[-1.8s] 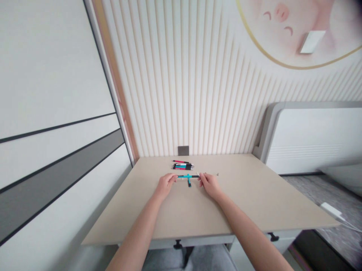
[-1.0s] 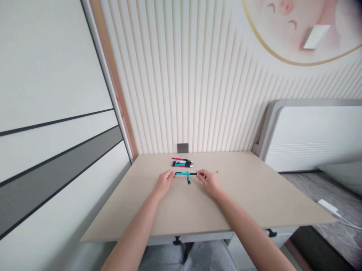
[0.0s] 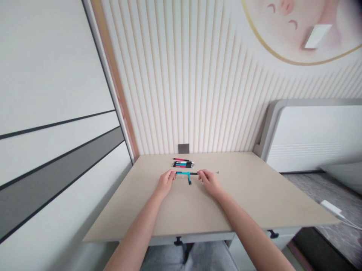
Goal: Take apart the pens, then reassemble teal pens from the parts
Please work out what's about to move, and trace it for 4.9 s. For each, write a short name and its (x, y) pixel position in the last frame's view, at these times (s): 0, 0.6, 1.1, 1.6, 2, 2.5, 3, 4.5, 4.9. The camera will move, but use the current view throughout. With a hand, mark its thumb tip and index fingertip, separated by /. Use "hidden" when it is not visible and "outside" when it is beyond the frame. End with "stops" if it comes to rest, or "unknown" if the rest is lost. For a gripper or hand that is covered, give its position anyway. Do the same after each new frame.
teal pen barrel: (182, 173) (183, 176) (183, 173) (183, 173) (183, 172) (183, 173) (183, 174) (188, 179) (188, 180)
black pen grip: (194, 174) (196, 173) (194, 173) (194, 172) (194, 172) (194, 172) (194, 173) (200, 179) (200, 180)
silver pen tip: (199, 174) (201, 172) (199, 172) (200, 172) (219, 163) (221, 171) stops
left hand: (175, 172)/(176, 178) (182, 179)/(180, 177) (179, 175)/(179, 177) (179, 175)/(179, 178) (179, 175)/(179, 178) (179, 175)/(179, 179) (179, 175)/(179, 178) (183, 180)/(184, 182) (184, 180)/(185, 180)
right hand: (200, 173)/(197, 176) (201, 172)/(198, 176) (199, 174)/(197, 173) (200, 173)/(198, 172) (219, 166)/(219, 162) (223, 174)/(220, 170) (224, 174)/(221, 167) (200, 180)/(199, 180) (199, 182)/(198, 176)

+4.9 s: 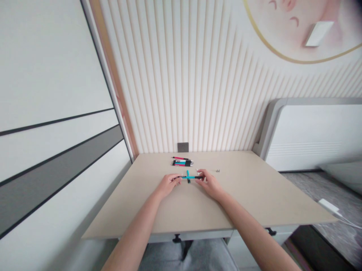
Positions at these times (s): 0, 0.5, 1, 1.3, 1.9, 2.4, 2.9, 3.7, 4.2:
teal pen barrel: (187, 178) (188, 179) (188, 178) (185, 175) (184, 173) (190, 178) (186, 171) stops
black pen grip: (199, 178) (199, 179) (200, 180) (205, 178) (209, 175) (202, 182) (204, 182) (207, 180) (207, 180)
white ink refill: hidden hidden hidden (196, 176) (201, 168) (196, 172) (191, 176) (202, 174) (201, 173)
right hand: (198, 179)/(197, 174) (197, 181)/(196, 178) (197, 181)/(194, 182) (200, 177)/(199, 179) (204, 172)/(203, 174) (195, 181)/(193, 182) (197, 180)/(195, 183) (204, 179)/(206, 183) (204, 179)/(203, 179)

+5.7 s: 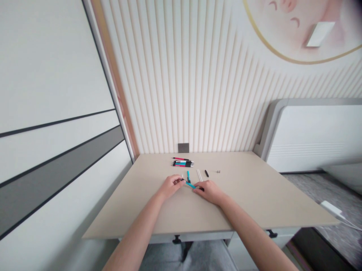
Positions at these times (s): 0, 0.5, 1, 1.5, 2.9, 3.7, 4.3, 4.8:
teal pen barrel: (189, 184) (177, 170) (180, 170) (190, 173) (193, 176) stops
left hand: (186, 181)/(184, 184) (175, 171)/(176, 170) (178, 172)/(178, 170) (189, 177)/(191, 173) (190, 184)/(192, 182) (191, 184)/(192, 185) (170, 171)/(170, 172) (177, 176)/(178, 177)
right hand: (195, 189)/(195, 191) (196, 187)/(197, 190) (196, 187)/(196, 190) (196, 185)/(197, 188) (196, 182)/(198, 186) (194, 186)/(194, 188) (199, 183)/(194, 178) (199, 184)/(194, 181)

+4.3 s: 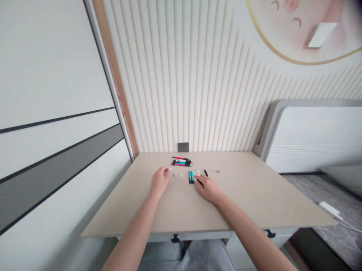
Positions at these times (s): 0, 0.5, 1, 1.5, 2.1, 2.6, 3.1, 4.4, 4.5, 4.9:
black pen grip: (200, 183) (200, 184) (200, 185) (200, 182) (198, 182) (194, 182) (193, 183) (196, 177) (199, 173) (217, 166)
left hand: (169, 170)/(170, 171) (176, 176)/(177, 177) (176, 175)/(179, 176) (179, 176)/(179, 177) (192, 185)/(191, 185) (192, 187)/(191, 186) (191, 187)/(190, 187) (190, 182)/(190, 182) (189, 182)/(190, 182) unknown
right hand: (198, 183)/(193, 178) (198, 184)/(193, 180) (197, 184)/(192, 181) (198, 183)/(194, 177) (195, 185)/(191, 179) (195, 186)/(190, 181) (195, 185)/(191, 179) (197, 181)/(194, 173) (201, 175)/(200, 169) (218, 167)/(218, 162)

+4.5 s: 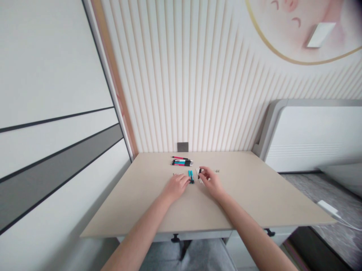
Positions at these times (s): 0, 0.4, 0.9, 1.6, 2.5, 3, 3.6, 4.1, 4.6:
black pen grip: (200, 172) (217, 165) (213, 168) (209, 172) (214, 168) (212, 171) (209, 172) stops
right hand: (202, 174)/(200, 168) (218, 166)/(218, 161) (212, 169)/(212, 168) (210, 175)/(208, 172) (214, 171)/(212, 167) (212, 173)/(211, 172) (211, 175)/(208, 173) stops

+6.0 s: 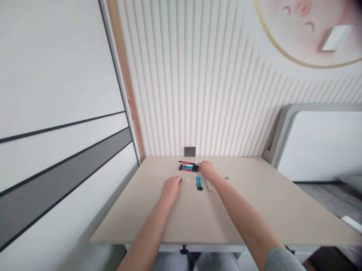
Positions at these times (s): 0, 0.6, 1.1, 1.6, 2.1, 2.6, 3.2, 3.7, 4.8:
white pen with black grip: (190, 166) (192, 166) (201, 172) (203, 174) (197, 179) stops
silver pen tip: hidden hidden hidden hidden hidden hidden (210, 177) (210, 178) (229, 170)
left hand: (180, 182)/(182, 181) (183, 182)/(184, 182) (181, 181)/(183, 181) (181, 182)/(182, 177) (187, 181)/(188, 176) (188, 181)/(189, 180) stops
right hand: (201, 167)/(198, 167) (204, 167)/(203, 168) (214, 177)/(211, 176) (214, 177)/(211, 177) (209, 180)/(206, 182) (211, 178)/(211, 188) (211, 180)/(207, 180) (209, 181)/(207, 177) (230, 171)/(227, 170)

